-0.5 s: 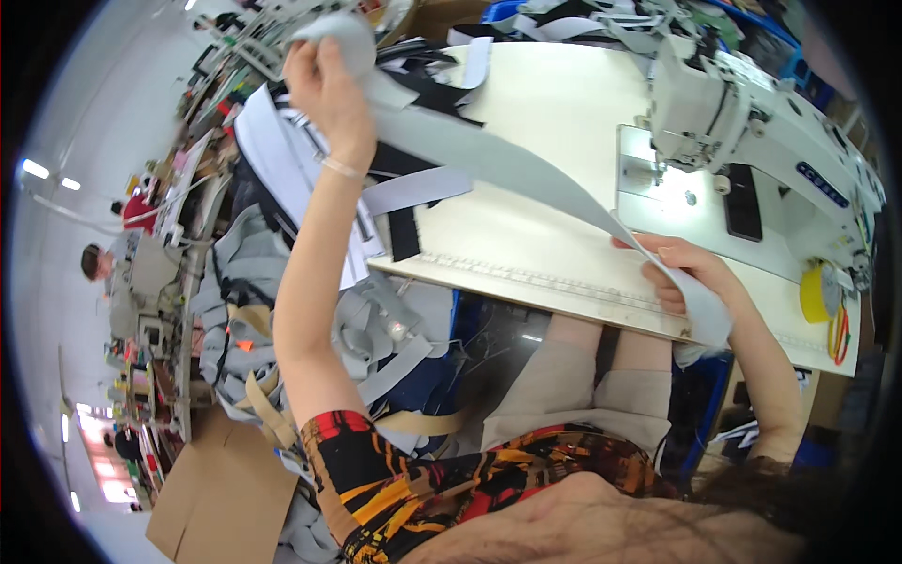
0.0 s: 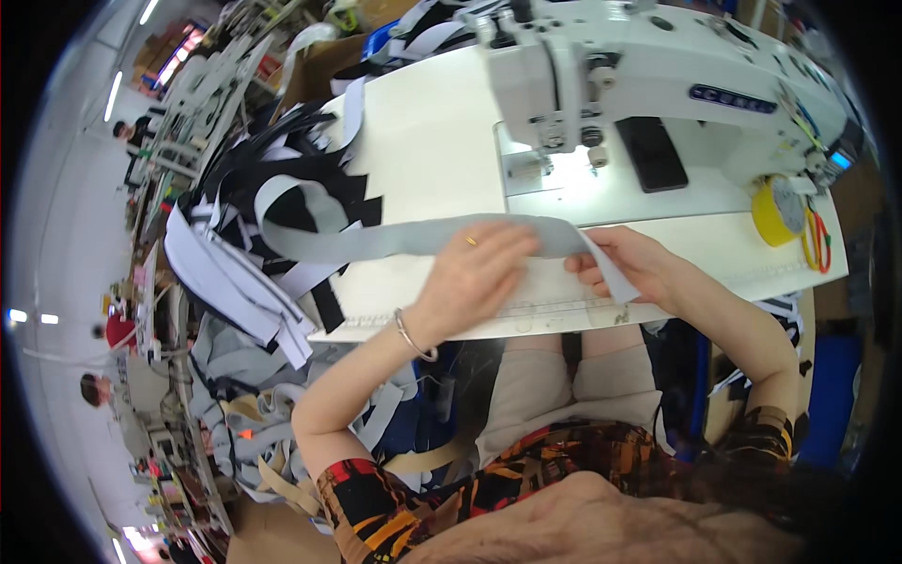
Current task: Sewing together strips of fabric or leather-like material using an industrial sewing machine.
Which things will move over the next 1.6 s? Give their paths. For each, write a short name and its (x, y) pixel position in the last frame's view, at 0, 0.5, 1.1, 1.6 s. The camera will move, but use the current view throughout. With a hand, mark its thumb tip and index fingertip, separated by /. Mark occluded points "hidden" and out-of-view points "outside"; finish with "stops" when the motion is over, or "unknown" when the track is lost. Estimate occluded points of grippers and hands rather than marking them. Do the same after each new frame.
long gray fabric strip: (402, 238) (379, 243) (366, 248) (428, 241)
shorter gray fabric piece: hidden hidden (788, 483) (518, 327)
left hand: (505, 266)/(520, 239) (498, 264)/(514, 244) (481, 256)/(497, 240) (557, 351)/(577, 267)
right hand: (579, 230)/(567, 255) (805, 460)/(803, 463) (780, 476)/(775, 489) (605, 370)/(593, 327)

